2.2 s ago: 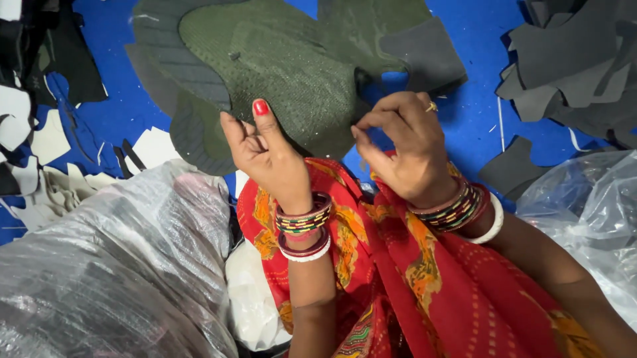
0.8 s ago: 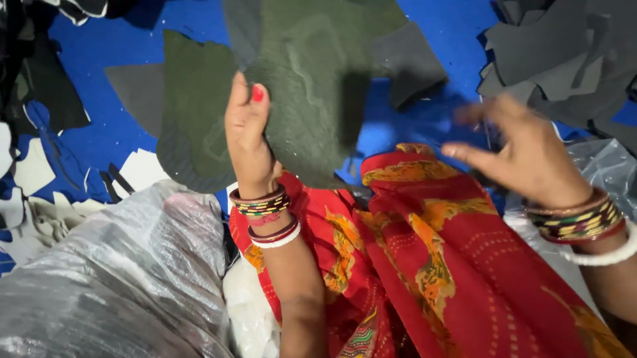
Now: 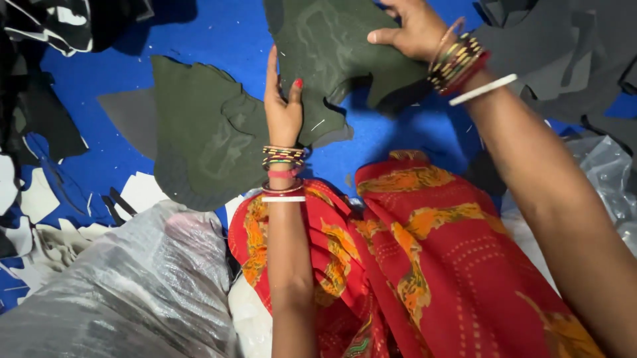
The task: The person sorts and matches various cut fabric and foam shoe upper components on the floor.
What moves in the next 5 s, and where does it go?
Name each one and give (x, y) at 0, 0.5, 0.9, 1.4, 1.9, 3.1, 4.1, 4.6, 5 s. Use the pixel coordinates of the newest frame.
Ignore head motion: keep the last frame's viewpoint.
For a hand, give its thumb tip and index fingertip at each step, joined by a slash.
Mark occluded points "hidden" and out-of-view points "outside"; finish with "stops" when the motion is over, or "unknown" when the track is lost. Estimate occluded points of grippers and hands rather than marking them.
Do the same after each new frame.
gray foam piece: hidden hidden (527, 47) (401, 94) (420, 41) (399, 57) (406, 56) stops
gray foam piece: hidden hidden hidden hidden hidden (543, 53) (543, 53) (540, 46) (310, 104)
left hand: (301, 82)/(274, 46) (300, 88)/(292, 73) (306, 121)/(299, 98) (373, 115)/(375, 104) (399, 109)/(376, 81) (395, 106)/(391, 95) (356, 136)/(353, 120) (342, 135)/(342, 121) (303, 129)/(300, 124)
right hand: (370, 38)/(373, 10) (376, 43)/(380, 24) (494, 59)/(535, 21) (420, 122)/(417, 115) (456, 37)/(458, 22) (430, 60)/(432, 50) (362, 84)/(358, 44) (546, 58)/(573, 24) (333, 123)/(331, 102)

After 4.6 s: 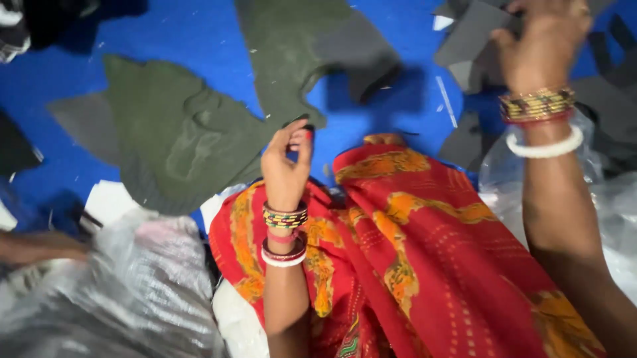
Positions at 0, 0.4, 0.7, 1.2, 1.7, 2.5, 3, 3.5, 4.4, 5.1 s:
gray foam piece: (480, 35) (265, 109) (264, 104) (264, 103) (263, 104) (239, 123) (239, 123) (239, 123) hidden hidden
olive green shoe upper: (179, 134) (179, 134) (179, 134) (179, 134) (179, 134) (179, 134) (183, 132) (116, 154) (221, 108) (256, 99)
left hand: (304, 136)/(303, 122) (266, 133)/(263, 129) (252, 115)/(244, 105) (255, 114)/(243, 104) (258, 111)/(245, 104) (308, 91)/(277, 57) (162, 187)/(131, 203) (144, 145)/(139, 143) (173, 210)/(83, 166) (225, 116)/(209, 76)
right hand: (488, 45)/(508, 12) (291, 126)/(287, 105) (300, 108)/(298, 103) (304, 108)/(301, 102) (304, 107)/(304, 100) (295, 88)/(292, 51) (295, 92)/(293, 45) (213, 211)/(176, 141) (277, 161)/(248, 135) (347, 77)/(328, 68)

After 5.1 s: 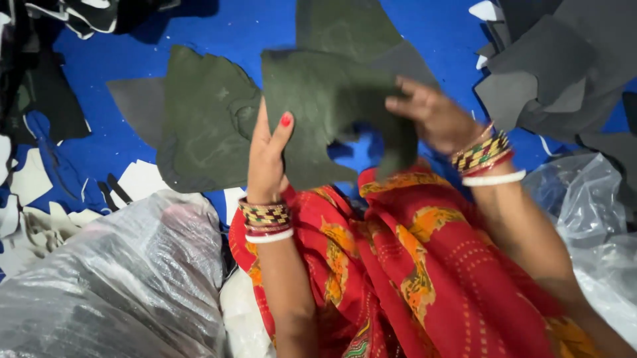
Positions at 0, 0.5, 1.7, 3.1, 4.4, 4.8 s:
olive green shoe upper: (333, 104) (346, 52) (333, 51) stops
gray foam piece: hidden (544, 52) (573, 51) (403, 76) (424, 66) (424, 66)
gray foam piece: hidden hidden hidden (532, 88) (556, 60) (489, 42)
left hand: (290, 116)/(280, 78) (322, 76)/(299, 37) (322, 128)/(319, 113) (397, 123)/(391, 110) (350, 120)/(350, 111) (338, 121)/(344, 110)
right hand: (402, 101)/(386, 89) (393, 48)/(391, 10) (555, 77)/(594, 49) (434, 74)/(433, 68) (521, 77)/(572, 42) (484, 57)/(497, 48)

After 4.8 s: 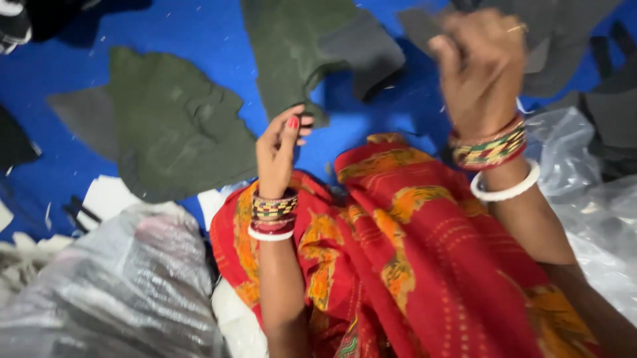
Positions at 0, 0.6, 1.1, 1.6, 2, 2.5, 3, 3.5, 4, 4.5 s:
gray foam piece: (428, 30) (284, 96) (285, 98) (283, 94) (261, 120) stops
olive green shoe upper: (174, 124) (174, 124) (174, 124) (174, 124) (174, 124) (204, 117) (177, 122) (177, 107) (176, 112) (157, 127)
left hand: (295, 123)/(301, 109) (278, 107)/(271, 96) (281, 108)/(270, 100) (284, 103)/(255, 74) (332, 96)/(306, 54) (160, 156)/(128, 173) (123, 189)/(101, 187) (174, 167)/(131, 158) (149, 180)/(121, 169) (177, 171)/(117, 166)
right hand: (435, 40)/(446, 29) (324, 106)/(322, 98) (325, 106)/(323, 98) (324, 105)/(325, 95) (316, 86)/(310, 49) (328, 77)/(326, 33) (207, 191)/(192, 169) (197, 173)/(184, 147) (198, 165)/(188, 143) (181, 151)/(173, 145)

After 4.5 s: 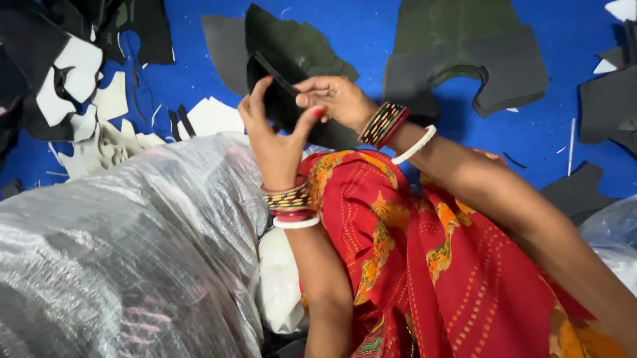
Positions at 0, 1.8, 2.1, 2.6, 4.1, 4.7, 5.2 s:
olive green shoe upper: (289, 70) (465, 66) (457, 91) (460, 39) (459, 56) stops
gray foam piece: hidden hidden hidden hidden (557, 86) (505, 79) (509, 76)
left hand: (304, 107)/(263, 83) (428, 120)/(414, 69) (393, 102)/(397, 75) (405, 70)/(383, 37) (481, 134)/(475, 103) (477, 128)/(473, 101) (479, 127)/(479, 116)
right hand: (303, 96)/(293, 90) (483, 15)/(497, 12) (496, 85)/(487, 73) (516, 34)/(525, 21) (593, 104)/(605, 87) (526, 91)/(531, 80) (528, 92)/(535, 79)

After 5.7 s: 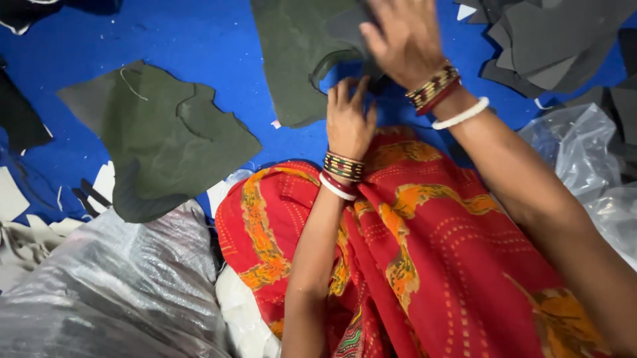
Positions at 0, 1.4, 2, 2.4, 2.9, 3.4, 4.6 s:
gray foam piece: hidden (258, 90) (260, 104) (259, 109) (256, 108) (261, 97) (238, 106)
left hand: (370, 101)/(364, 77) (267, 101)/(271, 86) (264, 99)/(258, 94) (266, 98)/(260, 95) (263, 98)/(258, 99) (254, 101)/(254, 99) (171, 112)/(113, 117)
right hand: (370, 35)/(367, 2) (322, 82)/(328, 63) (320, 90)/(318, 82) (321, 90)/(318, 82) (314, 90)/(315, 84) (311, 88)/(312, 82) (319, 92)/(320, 87)

